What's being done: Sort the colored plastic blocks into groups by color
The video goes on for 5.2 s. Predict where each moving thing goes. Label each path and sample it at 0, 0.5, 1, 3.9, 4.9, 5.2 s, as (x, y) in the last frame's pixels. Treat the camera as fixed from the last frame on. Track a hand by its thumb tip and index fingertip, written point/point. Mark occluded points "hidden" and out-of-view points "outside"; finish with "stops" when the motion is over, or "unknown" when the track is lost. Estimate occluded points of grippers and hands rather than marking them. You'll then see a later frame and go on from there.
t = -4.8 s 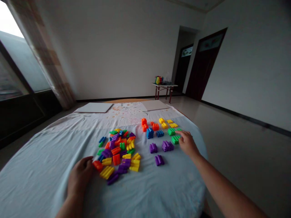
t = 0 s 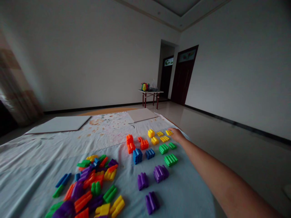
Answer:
yellow plastic block: (169, 132) (160, 133) stops
green plastic block: (110, 194) (110, 194) (110, 194) (169, 160) (171, 159) (171, 159)
yellow plastic block: (117, 206) (117, 206) (117, 206) (117, 206) (120, 202) (144, 153)
right hand: (171, 135)/(167, 130) (163, 134)/(158, 131) (158, 136)/(151, 133) (167, 165)/(157, 156) (124, 208)/(118, 198) (146, 158)/(145, 150)

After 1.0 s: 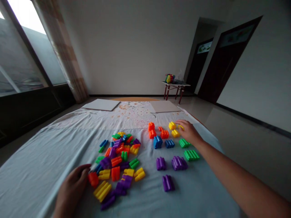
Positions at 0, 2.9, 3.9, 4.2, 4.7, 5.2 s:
green plastic block: (134, 163) (188, 153) stops
yellow plastic block: (139, 174) (139, 174) (141, 170) (164, 139) (185, 132) (183, 127)
right hand: (180, 128)/(173, 123) (186, 157)/(177, 146) (143, 176)/(139, 167) (166, 144)/(165, 137) (187, 134)/(186, 133) (179, 128)/(179, 127)

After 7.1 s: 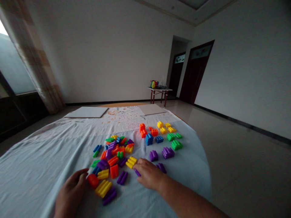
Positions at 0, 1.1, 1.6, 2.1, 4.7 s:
purple plastic block: (137, 173) (175, 144) (172, 148) (170, 149) hidden
purple plastic block: (122, 177) (122, 177) (122, 177) (122, 177) (165, 158)
right hand: (139, 175)/(133, 169) (177, 148)/(170, 140) (176, 152)/(168, 144) (174, 148)/(165, 142) (161, 156)/(153, 151)

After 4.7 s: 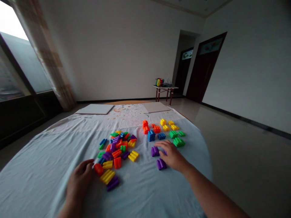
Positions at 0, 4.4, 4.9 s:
purple plastic block: (113, 183) (167, 145) (170, 144)
right hand: (162, 151)/(154, 146) (166, 146)/(167, 136) (170, 143)/(173, 132)

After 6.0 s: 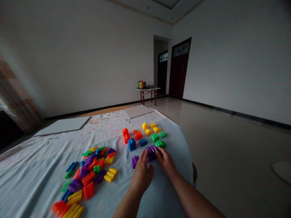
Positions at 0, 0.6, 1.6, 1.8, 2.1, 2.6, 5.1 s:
orange plastic block: (89, 190) (89, 190) (89, 190) (89, 190) (89, 196) (102, 200) (135, 136)
right hand: (157, 151)/(156, 147) (157, 152)/(156, 147) (146, 161)/(142, 155) (110, 187)/(103, 184) (91, 197)/(85, 189) (99, 216)/(96, 200) (111, 166)/(109, 163)

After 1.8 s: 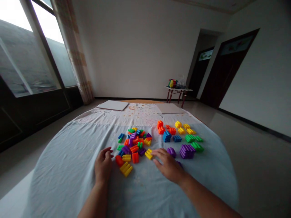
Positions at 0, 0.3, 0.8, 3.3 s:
orange plastic block: (135, 157) (135, 159) (143, 166) (172, 128)
left hand: (110, 151)/(112, 148) (108, 152)/(110, 148) (109, 151)/(111, 148) (147, 173)/(147, 180)
right hand: (155, 159)/(149, 154) (137, 161)/(133, 153) (142, 176)/(140, 164) (152, 144)/(150, 142)

